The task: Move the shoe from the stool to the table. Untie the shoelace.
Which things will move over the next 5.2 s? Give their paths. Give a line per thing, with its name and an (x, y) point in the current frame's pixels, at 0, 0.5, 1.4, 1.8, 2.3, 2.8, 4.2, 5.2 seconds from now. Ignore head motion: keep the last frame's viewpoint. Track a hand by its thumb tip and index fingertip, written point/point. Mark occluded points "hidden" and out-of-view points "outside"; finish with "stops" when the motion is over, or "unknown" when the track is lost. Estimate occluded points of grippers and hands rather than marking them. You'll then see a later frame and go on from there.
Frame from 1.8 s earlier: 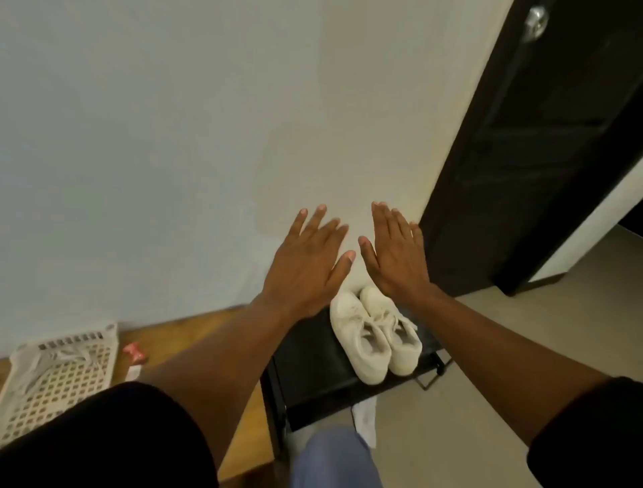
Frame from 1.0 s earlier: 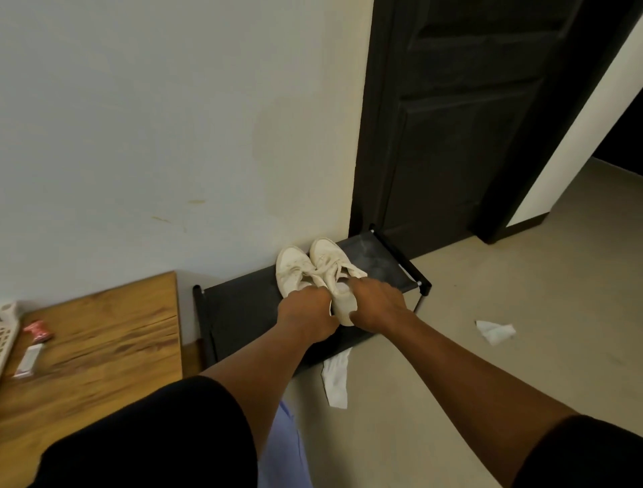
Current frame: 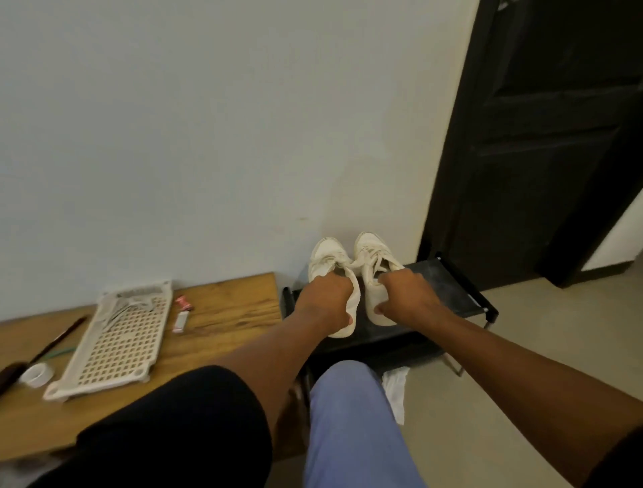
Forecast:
white sneaker: (334, 279) (211, 329) (208, 337) (212, 352) stops
white sneaker: (378, 276) (269, 306) (252, 324) (258, 328) stops
white shoelace: (373, 259) (245, 297) (233, 311) (237, 314) (245, 302) (244, 301) (240, 283) (232, 287)
left hand: (352, 316)/(346, 292) (229, 371)/(220, 344) (226, 361)/(210, 349) (227, 328)/(218, 328) (244, 302)/(239, 306) (243, 296)/(243, 298) (234, 299)/(237, 282) (208, 271)/(197, 261)
right hand: (377, 307)/(382, 290) (260, 348)/(266, 320) (235, 354)/(246, 340) (261, 326)/(261, 317) (248, 310)/(252, 302) (254, 305)/(254, 301) (243, 258)/(240, 262) (242, 303)/(244, 299)

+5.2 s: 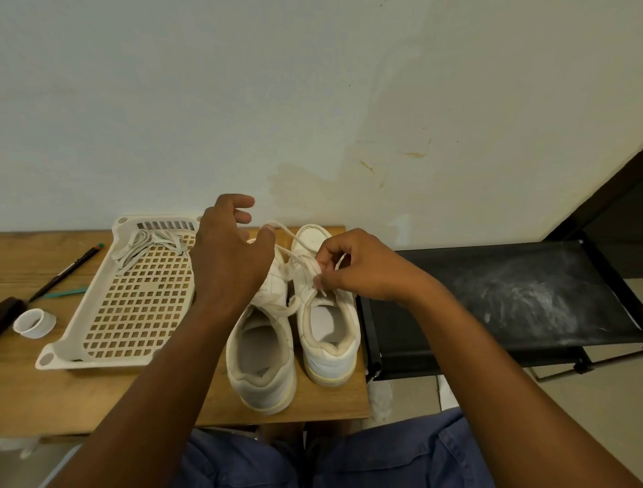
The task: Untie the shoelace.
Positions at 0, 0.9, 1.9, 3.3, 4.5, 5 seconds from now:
white shoelace: (305, 256) (326, 268) (321, 277) (317, 231) (316, 268) (320, 276)
left hand: (270, 224)/(254, 202) (317, 267)/(310, 269) (327, 278)/(319, 275) (275, 235)/(281, 223) (265, 232)/(253, 247) (320, 289)/(318, 272)
right hand: (317, 282)/(319, 276) (332, 249)/(336, 248) (323, 281)/(329, 279) (342, 217)/(358, 218) (322, 273)/(338, 276) (324, 280)/(329, 266)

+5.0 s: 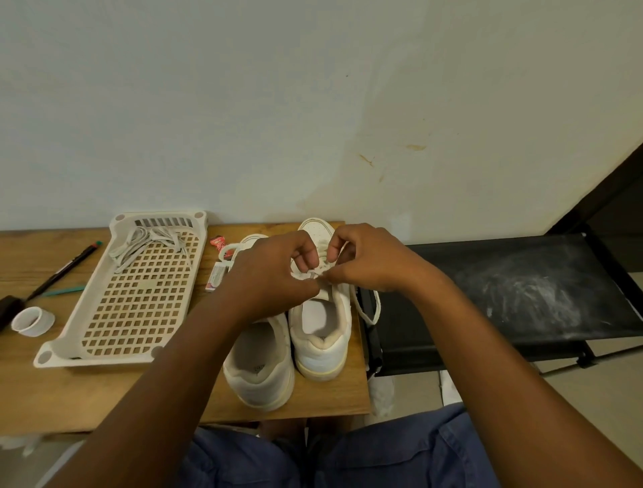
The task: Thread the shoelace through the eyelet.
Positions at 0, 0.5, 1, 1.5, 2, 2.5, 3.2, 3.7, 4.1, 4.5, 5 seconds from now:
white shoelace: (318, 271) (327, 271) (321, 264) (332, 271) (337, 279) (317, 261) (329, 269) (282, 267) (316, 272) (313, 266) (309, 272)
left hand: (319, 284)/(317, 267) (321, 279)/(329, 265) (299, 249)/(297, 250) (320, 265)/(316, 263) (340, 284)/(328, 275) (303, 241)/(297, 237) (327, 270)/(322, 263) (217, 216)/(219, 212) (322, 271)/(296, 279) (295, 267)/(282, 274) (299, 267)/(281, 273)
right hand: (323, 275)/(328, 261) (336, 269)/(341, 266) (331, 269)/(339, 271) (332, 269)/(339, 269) (335, 272)/(340, 267) (336, 272)/(339, 267) (333, 271)/(337, 267) (336, 271)/(340, 268) (318, 284)/(314, 272) (301, 279)/(304, 275) (299, 286)/(304, 275)

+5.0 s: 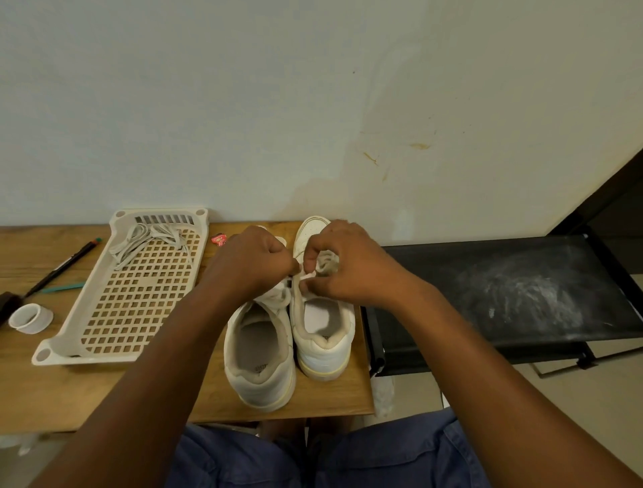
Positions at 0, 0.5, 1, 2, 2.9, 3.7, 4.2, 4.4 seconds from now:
white shoelace: (313, 271) (323, 255) (319, 256) (331, 257) (320, 257) (332, 264) (310, 253) (319, 268)
left hand: (303, 266)/(284, 271) (303, 266)/(290, 276) (296, 265)/(283, 273) (301, 261)/(296, 261) (307, 248)/(306, 240) (346, 271)/(330, 274) (291, 214)/(296, 234) (332, 232)/(312, 234)
right hand: (303, 285)/(308, 274) (335, 231)/(334, 231) (336, 237)/(337, 242) (357, 239)/(361, 238) (343, 271)/(344, 259) stops

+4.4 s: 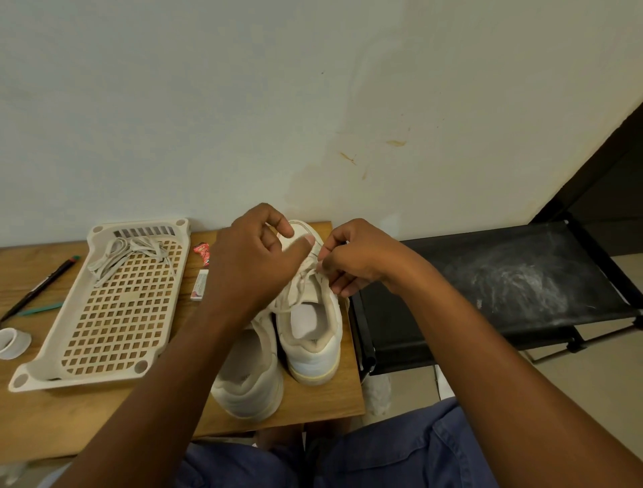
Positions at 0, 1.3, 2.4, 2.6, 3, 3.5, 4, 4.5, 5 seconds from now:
white shoelace: (299, 272) (303, 268) (288, 258) (302, 262) (295, 268) (297, 261) (290, 267) stops
left hand: (310, 234)/(290, 238) (308, 262)/(304, 261) (251, 227)/(243, 222) (296, 255)/(277, 259) (282, 263)/(273, 286) (273, 266)/(259, 294) stops
right hand: (329, 271)/(327, 265) (325, 270)/(324, 263) (326, 272)/(323, 266) (318, 266)/(321, 266) (302, 277)/(295, 265) (323, 251)/(320, 252) (292, 265)/(296, 269) (285, 274)/(292, 274) (283, 277)/(289, 276)

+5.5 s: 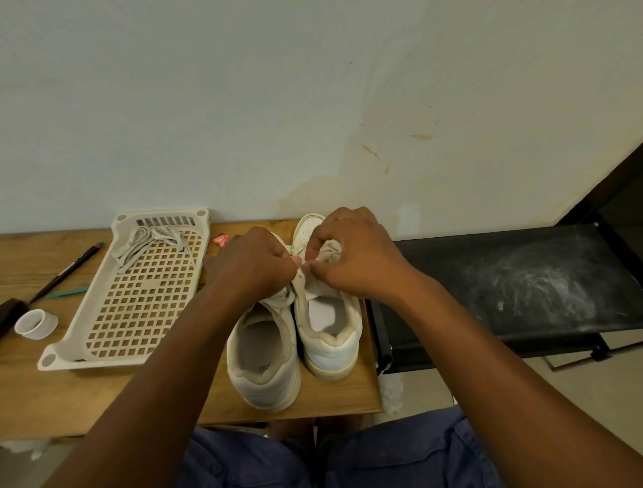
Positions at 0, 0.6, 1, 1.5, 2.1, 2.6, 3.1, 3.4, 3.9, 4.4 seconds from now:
white shoelace: (312, 259) (307, 257) (315, 251) (311, 259) (310, 261) (309, 256) (309, 260) (325, 253) (317, 256) (311, 257)
left hand: (297, 257)/(291, 282) (297, 256)/(293, 282) (296, 257)/(289, 283) (297, 257)/(288, 284) (301, 255)/(292, 283) (299, 254)/(277, 283) (304, 254)/(278, 283) (308, 253)/(288, 282) (324, 250)/(297, 268) (299, 257)/(304, 262)
right hand: (303, 265)/(309, 259) (303, 264)/(311, 261) (315, 244)/(319, 240) (308, 263)/(314, 260) (303, 265)/(310, 265) (303, 262)/(312, 259) (303, 261)/(312, 261) (330, 230)/(335, 233) (315, 255)/(319, 259) (314, 261)/(316, 263)

